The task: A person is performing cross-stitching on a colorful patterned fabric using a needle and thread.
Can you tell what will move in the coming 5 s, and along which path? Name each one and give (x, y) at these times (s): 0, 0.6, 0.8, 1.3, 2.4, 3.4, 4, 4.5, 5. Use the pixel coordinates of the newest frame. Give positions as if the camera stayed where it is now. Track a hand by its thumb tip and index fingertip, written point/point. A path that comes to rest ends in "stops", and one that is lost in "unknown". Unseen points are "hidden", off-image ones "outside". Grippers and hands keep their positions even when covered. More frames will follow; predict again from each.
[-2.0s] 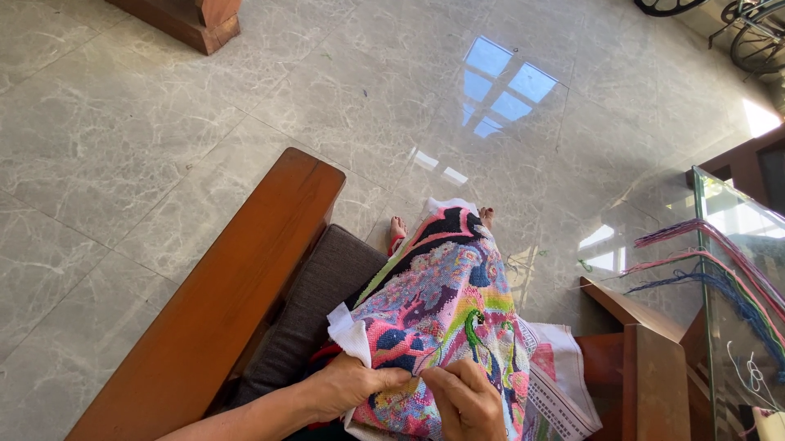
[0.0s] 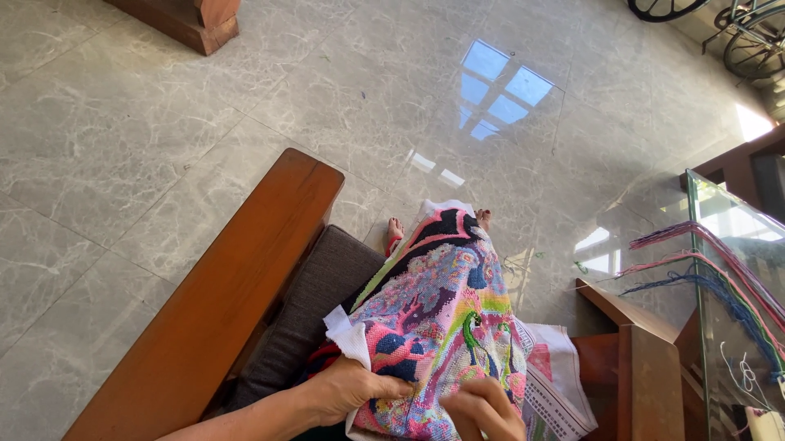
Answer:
needle with dark blue thread: (437, 398) (420, 382) (420, 382) (418, 383) (418, 386) (465, 362) (420, 381) stops
left hand: (419, 388)/(419, 355) (417, 386)/(418, 356) (419, 388)/(417, 355) (412, 380)/(410, 356) (418, 396)/(415, 370) (419, 385)/(418, 362) (418, 384)/(415, 349) (421, 387)/(420, 353) (417, 393)/(423, 363)
right hand: (447, 399)/(440, 405) (426, 385)/(425, 376) (428, 386)/(425, 378) (430, 379)/(426, 377) (428, 379)/(429, 378) (467, 372)/(461, 371) (431, 387)/(428, 374) (430, 385)/(426, 379) (427, 381)/(423, 379)

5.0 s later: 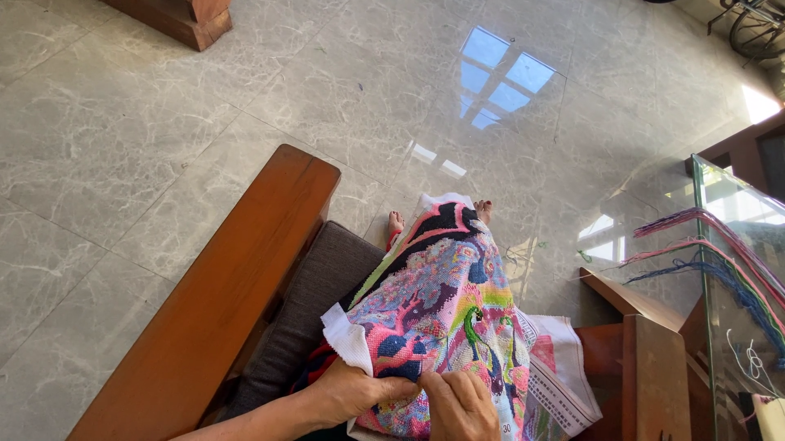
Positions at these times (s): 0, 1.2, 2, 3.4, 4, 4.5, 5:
needle with dark blue thread: (418, 381) (419, 383) (419, 383) (416, 392) hidden hidden (442, 396)
left hand: (418, 389)/(423, 359) (424, 384)/(429, 372) (416, 382)/(413, 350) (422, 400)/(419, 374) (429, 408)/(424, 401) (417, 378)/(416, 344) (424, 390)/(420, 346)
right hand: (428, 378)/(424, 375) (425, 377)/(424, 377) (426, 381)/(424, 375) (425, 396)/(424, 388) (423, 411)/(426, 405) unknown

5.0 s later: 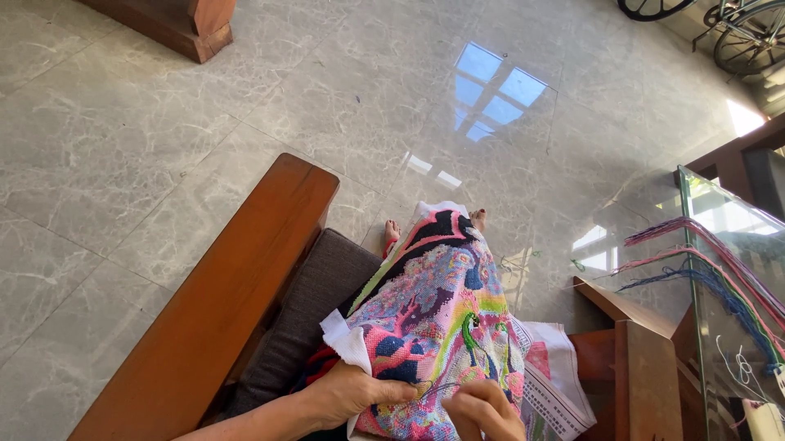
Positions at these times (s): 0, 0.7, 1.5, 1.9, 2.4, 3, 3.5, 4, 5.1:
needle with dark blue thread: (439, 397) (423, 386) (416, 388) (415, 388) (413, 388) (416, 389) (459, 367) (509, 342) (417, 387)
left hand: (421, 391)/(417, 350) (420, 391)/(416, 353) (418, 394)/(423, 372) (412, 384)/(412, 376) (408, 385)/(410, 364) (413, 382)/(416, 355) (418, 402)/(408, 379) (424, 393)/(428, 356) (423, 388)/(424, 378)
right hand: (445, 401)/(443, 406) (429, 390)/(431, 381) (431, 385)/(424, 384) (426, 387)/(424, 385) (423, 387)/(419, 382) (420, 385)/(428, 390) (411, 394)/(411, 390) (579, 363)/(578, 370) (439, 383)/(424, 380)

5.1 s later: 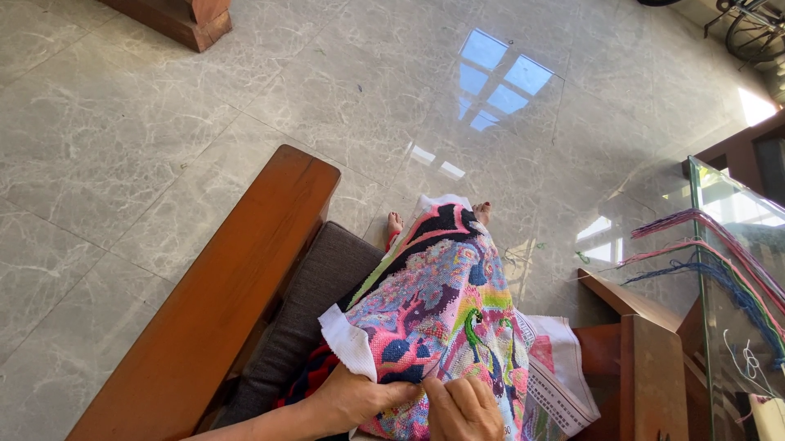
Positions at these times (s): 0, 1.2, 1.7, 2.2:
needle with dark blue thread: (421, 383) (489, 334) (435, 349) (427, 353)
left hand: (427, 385)/(427, 374) (477, 351)/(472, 327) (428, 375)/(430, 346) (411, 374)/(411, 347)

